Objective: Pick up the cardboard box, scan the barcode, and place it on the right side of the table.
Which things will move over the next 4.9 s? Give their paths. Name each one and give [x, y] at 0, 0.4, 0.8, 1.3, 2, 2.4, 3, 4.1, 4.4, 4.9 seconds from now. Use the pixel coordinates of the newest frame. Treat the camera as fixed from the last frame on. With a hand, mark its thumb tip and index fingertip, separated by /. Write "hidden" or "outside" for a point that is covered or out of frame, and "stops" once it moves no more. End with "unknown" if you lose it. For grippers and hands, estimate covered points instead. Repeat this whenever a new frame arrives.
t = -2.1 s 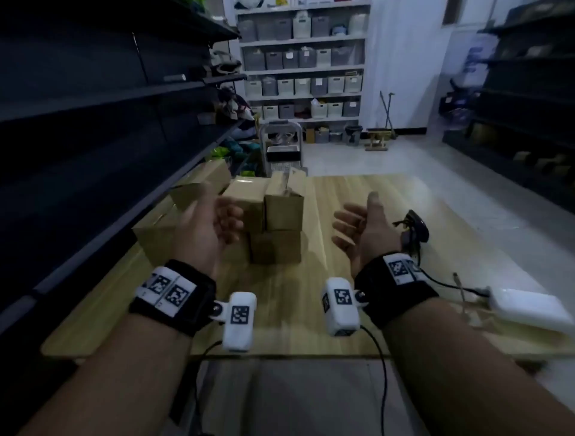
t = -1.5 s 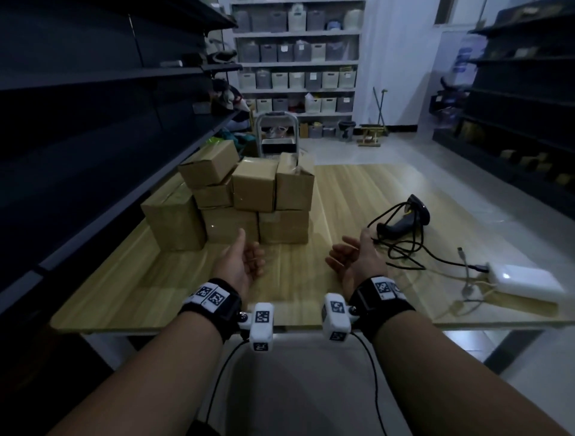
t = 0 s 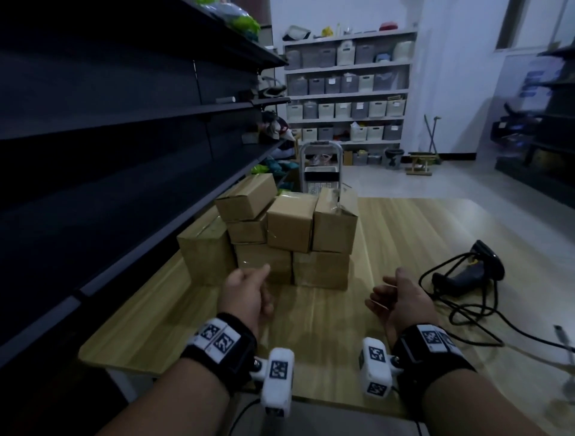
small flat cardboard box with white label: [246, 197] [251, 192] [249, 192] [260, 201] [336, 291] [339, 295] [335, 299] [336, 297] [336, 297] [330, 294]
black corded barcode scanner: [474, 271] [474, 271] [474, 271] [474, 271] [474, 271] [474, 271] [474, 271] [474, 255] [471, 256] [477, 230]
left hand: [266, 268]/[265, 276] [250, 195]/[218, 189] [250, 193]/[218, 189] [218, 212]/[238, 220] [301, 272]/[323, 312] [301, 296]/[325, 302] [310, 300]/[331, 302] [304, 308]/[332, 305] [310, 297]/[332, 304] [308, 318]/[331, 306]
right hand: [396, 270]/[380, 281] [397, 270]/[381, 282] [397, 271]/[380, 281] [400, 270]/[381, 281] [373, 279]/[371, 274] [373, 279]/[373, 278] [402, 269]/[389, 278] [447, 280]/[457, 265] [448, 276]/[467, 277] [451, 239]/[455, 239]

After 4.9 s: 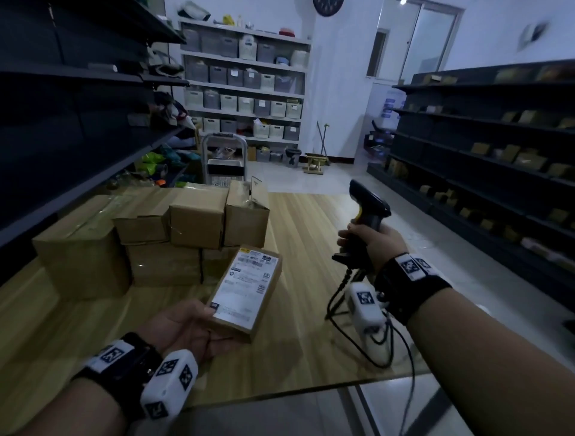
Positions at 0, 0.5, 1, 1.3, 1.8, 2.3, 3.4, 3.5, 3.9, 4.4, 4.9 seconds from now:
small flat cardboard box with white label: [245, 289] [239, 285] [228, 279] [229, 280] [231, 286] [232, 285] [232, 282] [234, 284] [272, 292] [318, 258] [333, 262]
black corded barcode scanner: [366, 220] [343, 211] [307, 306] [302, 313] [309, 317] [308, 315] [329, 307] [337, 303] [364, 297] stops
left hand: [225, 317]/[247, 301] [223, 326]/[230, 300] [220, 324]/[214, 298] [223, 326]/[216, 297] [227, 331]/[222, 298] [236, 330]/[219, 299] [236, 324]/[220, 297] [236, 325]/[220, 297] [256, 315]/[249, 310] [314, 261]/[306, 269] [316, 255]/[314, 268]
right hand: [348, 228]/[350, 228] [324, 216]/[325, 217] [289, 308]/[289, 303] [288, 317]/[281, 315] [294, 322]/[286, 321] [295, 318]/[291, 318] [316, 303]/[310, 302] [327, 297]/[319, 297] [359, 281]/[351, 285] [365, 285]/[360, 288] [363, 284]/[358, 286]

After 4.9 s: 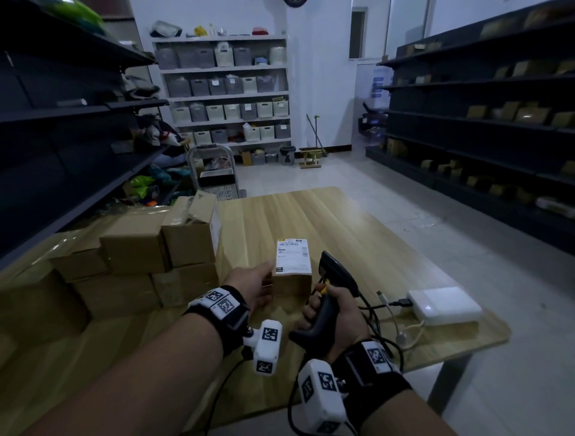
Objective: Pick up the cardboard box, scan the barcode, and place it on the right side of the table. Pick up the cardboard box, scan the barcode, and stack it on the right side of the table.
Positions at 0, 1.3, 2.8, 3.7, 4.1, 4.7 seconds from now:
cardboard box with crumpled edge: [192, 230] [215, 231] [249, 277] stops
black corded barcode scanner: [328, 300] [323, 300] [313, 298] [304, 304] [316, 305] [313, 305]
left hand: [277, 260]/[277, 274] [219, 230]/[208, 223] [255, 308]/[236, 281] [253, 315]/[237, 282] [252, 315]/[234, 283] [255, 310]/[237, 278]
right hand: [321, 285]/[315, 289] [317, 284]/[308, 288] [302, 285]/[294, 299] [290, 309]/[291, 307] [297, 317]/[300, 318] [294, 315]/[297, 319]

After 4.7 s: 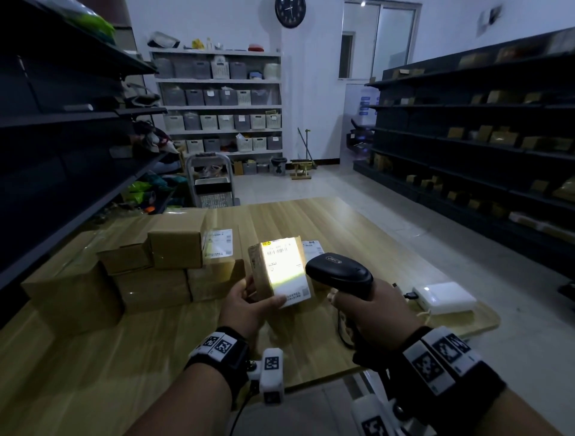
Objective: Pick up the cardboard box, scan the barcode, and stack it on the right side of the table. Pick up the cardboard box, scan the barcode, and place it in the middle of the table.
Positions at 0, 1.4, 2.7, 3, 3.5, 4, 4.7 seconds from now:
cardboard box with crumpled edge: [280, 272] [268, 270] [316, 238] stops
smooth taped cardboard box: [181, 238] [181, 238] [181, 238] [181, 238] [181, 238] [189, 227] [282, 268]
black corded barcode scanner: [348, 289] [371, 290] stops
left hand: [287, 299]/[262, 274] [266, 286]/[263, 283] [303, 226]/[311, 244] [280, 236]/[284, 254] [236, 226]/[228, 225] [213, 237]/[176, 225] [240, 274]/[263, 282]
right hand: [332, 297]/[333, 302] [365, 270]/[354, 278] stops

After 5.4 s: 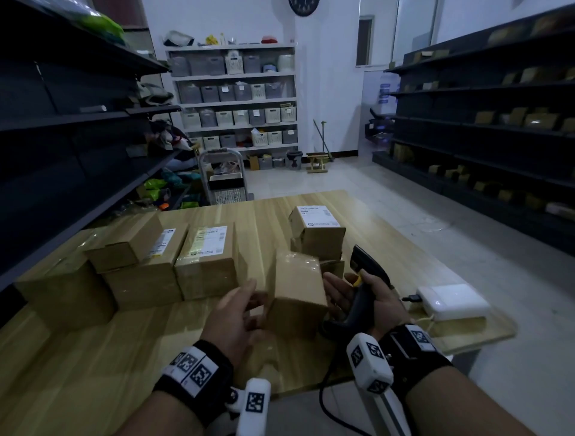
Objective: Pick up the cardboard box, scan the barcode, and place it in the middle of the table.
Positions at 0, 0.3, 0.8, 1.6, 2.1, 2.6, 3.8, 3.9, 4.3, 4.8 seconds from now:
smooth taped cardboard box: [296, 294] [285, 296] [259, 285] [254, 285] [251, 285] [251, 284] [250, 285] [250, 285] [252, 281] [262, 278]
black corded barcode scanner: [363, 291] [359, 293] [359, 293] [341, 308] [341, 310] [339, 311] [343, 317] [346, 316] [359, 309] [351, 288]
left hand: [255, 283]/[266, 291] [266, 289]/[270, 294] [232, 288]/[260, 288] [224, 281]/[258, 283] [221, 281]/[255, 283] [222, 280]/[254, 286] [222, 280]/[258, 289] [222, 281]/[257, 288] [226, 285]/[260, 285] [243, 286]/[262, 285]
right hand: [357, 268]/[344, 276] [352, 270]/[341, 280] [350, 273]/[345, 287] [313, 308]/[318, 318] [309, 316]/[314, 317] [308, 317]/[309, 320] [313, 322]/[317, 328] [316, 320]/[320, 325] [338, 287]/[334, 301] [349, 263]/[340, 281]

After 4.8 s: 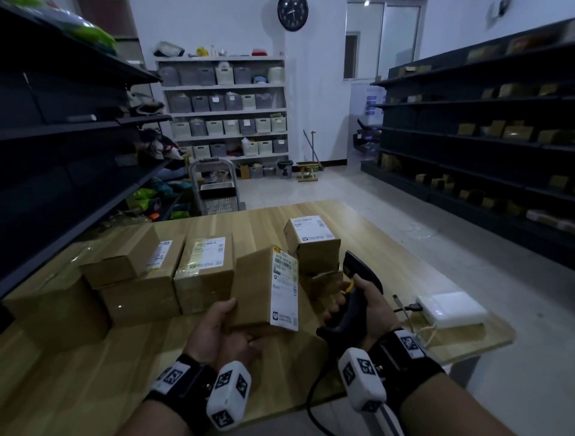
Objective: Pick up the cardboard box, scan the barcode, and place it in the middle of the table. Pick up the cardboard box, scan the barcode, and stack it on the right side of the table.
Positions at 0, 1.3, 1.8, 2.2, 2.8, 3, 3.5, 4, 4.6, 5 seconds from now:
smooth taped cardboard box: [265, 289] [296, 272] [303, 266] [301, 267] [301, 267] [301, 267] [301, 267] [301, 267] hidden hidden
larger cardboard box with yellow-stained label: [205, 271] [205, 271] [205, 271] [205, 271] [213, 267] [232, 288] [236, 304] [228, 303] [226, 293] [230, 292]
black corded barcode scanner: [354, 298] [357, 301] [357, 299] [356, 299] [357, 299] [357, 299] [349, 300] [289, 296] [282, 282] [277, 286]
left hand: [247, 298]/[264, 297] [289, 274]/[278, 284] [299, 269]/[280, 275] [272, 271]/[264, 272] [237, 275]/[221, 277] [236, 265]/[222, 292] [231, 288]/[213, 299] [214, 321]/[189, 307] [205, 311]/[168, 288] [203, 314]/[171, 290]
right hand: [352, 273]/[343, 291] [355, 275]/[343, 288] [355, 275]/[342, 288] [354, 275]/[344, 289] [353, 276]/[345, 292] [353, 276]/[346, 292] [343, 276]/[331, 291] [271, 287]/[262, 283] [264, 292]/[269, 296] [257, 298]/[257, 292]

